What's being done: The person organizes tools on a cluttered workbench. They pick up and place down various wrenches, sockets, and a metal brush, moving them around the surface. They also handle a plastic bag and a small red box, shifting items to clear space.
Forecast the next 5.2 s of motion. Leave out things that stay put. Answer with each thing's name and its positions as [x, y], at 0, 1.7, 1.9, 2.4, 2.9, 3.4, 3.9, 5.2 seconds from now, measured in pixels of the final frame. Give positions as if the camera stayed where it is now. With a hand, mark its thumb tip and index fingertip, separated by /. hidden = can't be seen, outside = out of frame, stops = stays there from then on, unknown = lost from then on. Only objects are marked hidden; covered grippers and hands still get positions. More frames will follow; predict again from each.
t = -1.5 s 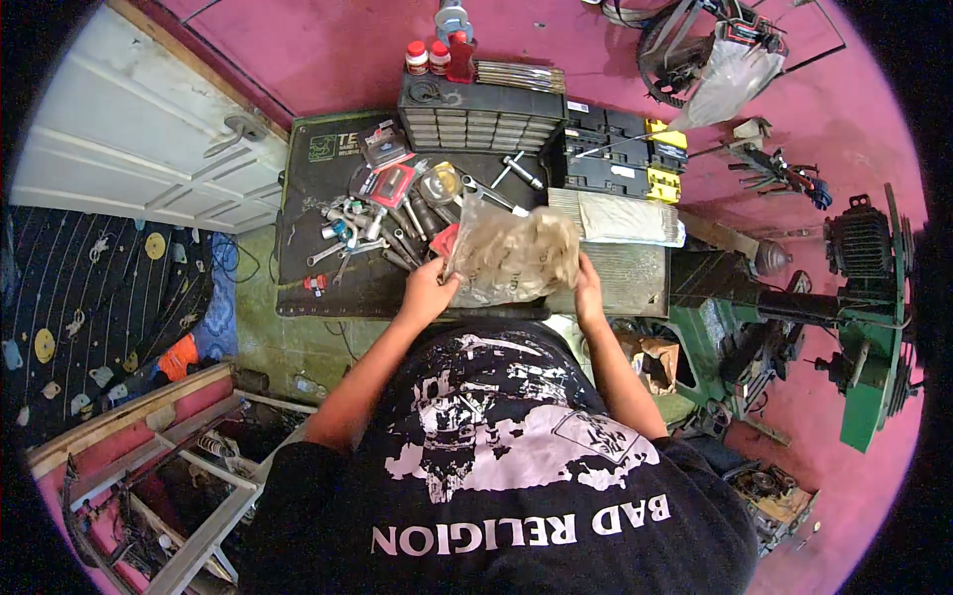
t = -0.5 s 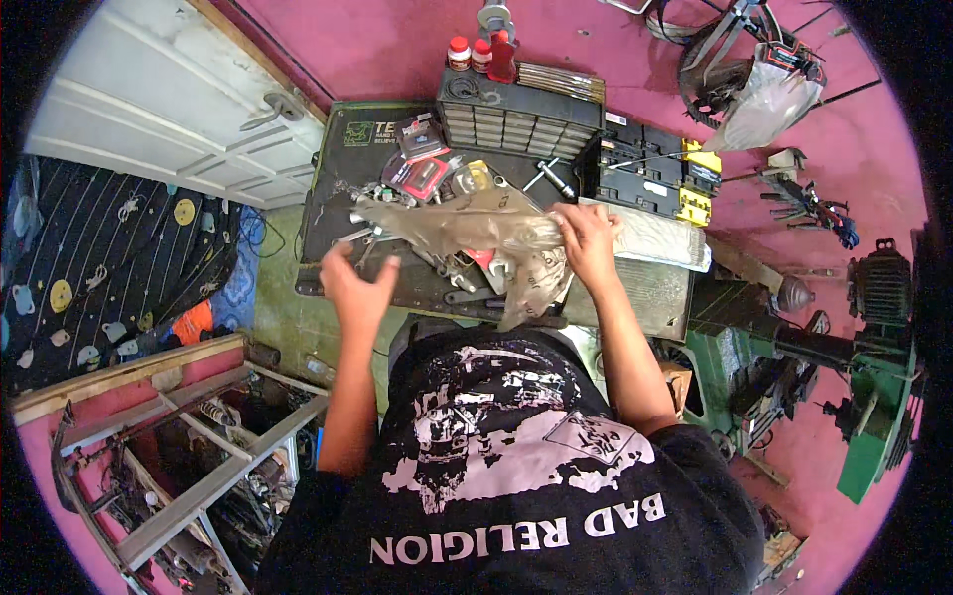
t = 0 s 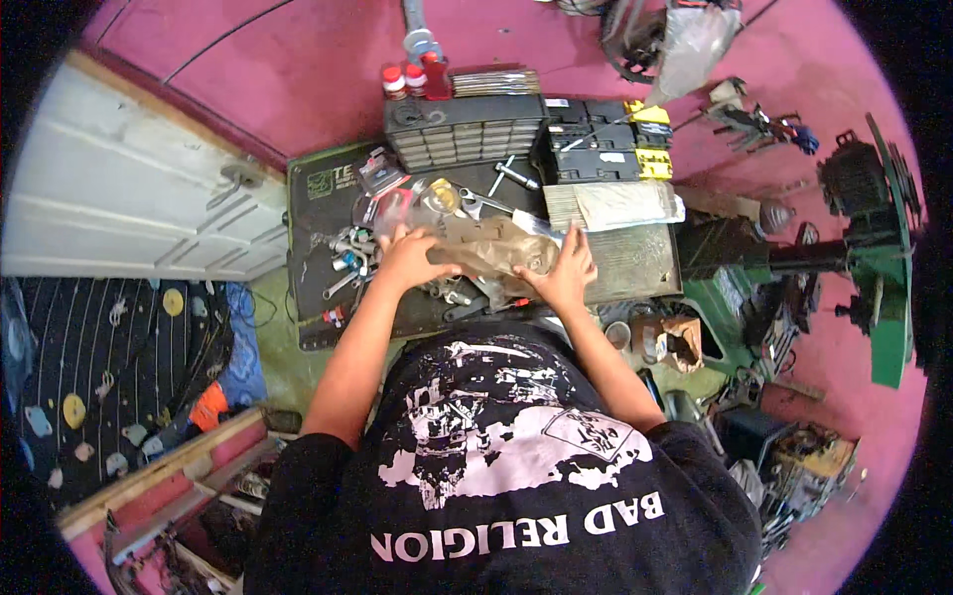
crumpled translucent plastic bag: [491, 250] [615, 281] [614, 271] [616, 263] [619, 266] [618, 264] [610, 277] [626, 273]
left hand: [453, 264]/[436, 245] [557, 296]/[535, 302] [559, 274]/[536, 277] [578, 258]/[579, 242] [597, 286]/[593, 260] [591, 274]/[586, 257] [454, 309]/[449, 299] [382, 276]/[383, 272]
right hand: [520, 267]/[578, 223] [691, 253]/[692, 244] [680, 249]/[693, 228] [628, 280]/[637, 243] [632, 275]/[628, 254] [627, 284]/[631, 260] [623, 282]/[632, 259] [404, 266]/[396, 253]

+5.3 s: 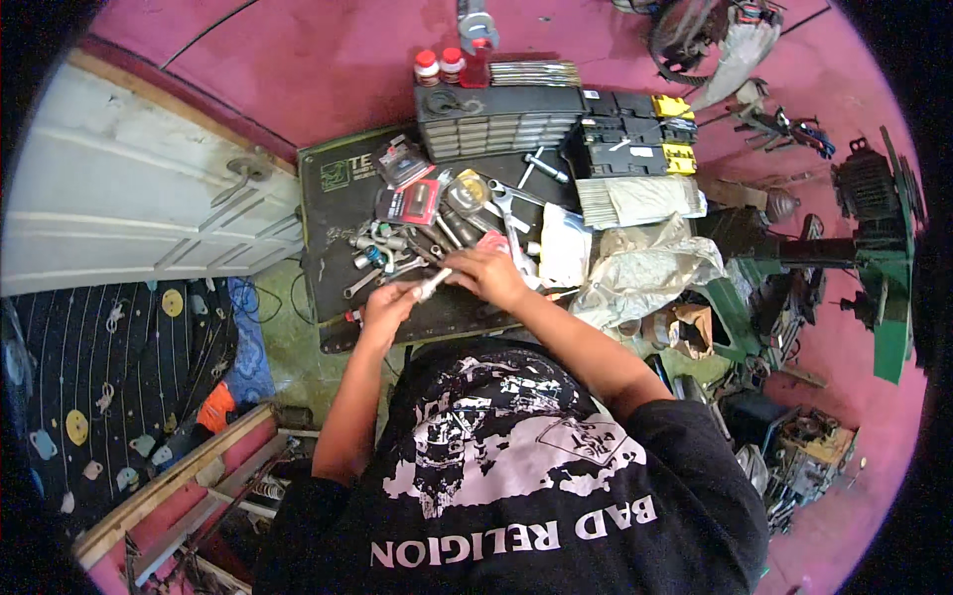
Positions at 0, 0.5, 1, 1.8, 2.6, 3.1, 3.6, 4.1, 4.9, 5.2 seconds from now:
silver L-shaped socket wrench: [432, 284] [566, 289] [635, 274] [629, 261] [641, 260] stops
second silver L-shaped socket wrench: hidden hidden hidden hidden hidden hidden [539, 251] [538, 251] [641, 272] [638, 288]
flat white gasket packet: [563, 245] [563, 245] [563, 245] [563, 245] [568, 240] [550, 227] [474, 206] stops
left hand: [417, 288]/[422, 286] [544, 292]/[544, 295] [628, 286]/[614, 280] [622, 273]/[610, 273] [556, 256]/[549, 242] [532, 250]/[521, 231] [476, 235]/[459, 213] [520, 254]/[519, 245] [629, 286]/[622, 270] [630, 294]/[618, 282]
right hand: [451, 280]/[445, 260] [584, 293]/[592, 277] [648, 279]/[654, 274] [639, 266]/[643, 262] [581, 262]/[582, 245] [564, 265]/[565, 265] [548, 267]/[563, 260] [553, 262]/[556, 260] [646, 278]/[646, 266] [646, 290]/[647, 283]

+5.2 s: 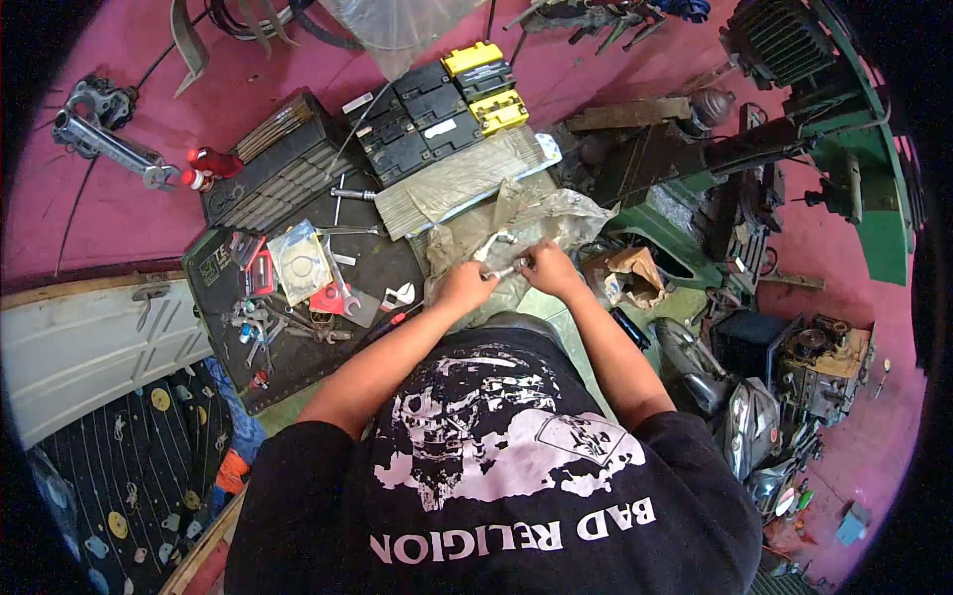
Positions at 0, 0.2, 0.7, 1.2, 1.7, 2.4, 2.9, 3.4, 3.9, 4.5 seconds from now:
left hand: [497, 281]/[484, 271] [498, 280]/[485, 272] [490, 273]/[473, 285] [486, 266]/[472, 282] [486, 265]/[467, 278] [487, 264]/[476, 271] [420, 288]/[427, 288] [288, 345]/[289, 341] [248, 329]/[252, 312] [257, 336]/[255, 323]
right hand: [521, 268]/[523, 259] [517, 258]/[531, 258] [505, 256]/[524, 254] [507, 258]/[525, 257] [511, 254]/[527, 252] [510, 250]/[527, 246] [493, 252]/[503, 245] [321, 317]/[317, 307] [283, 335]/[278, 332] [285, 332]/[275, 335]

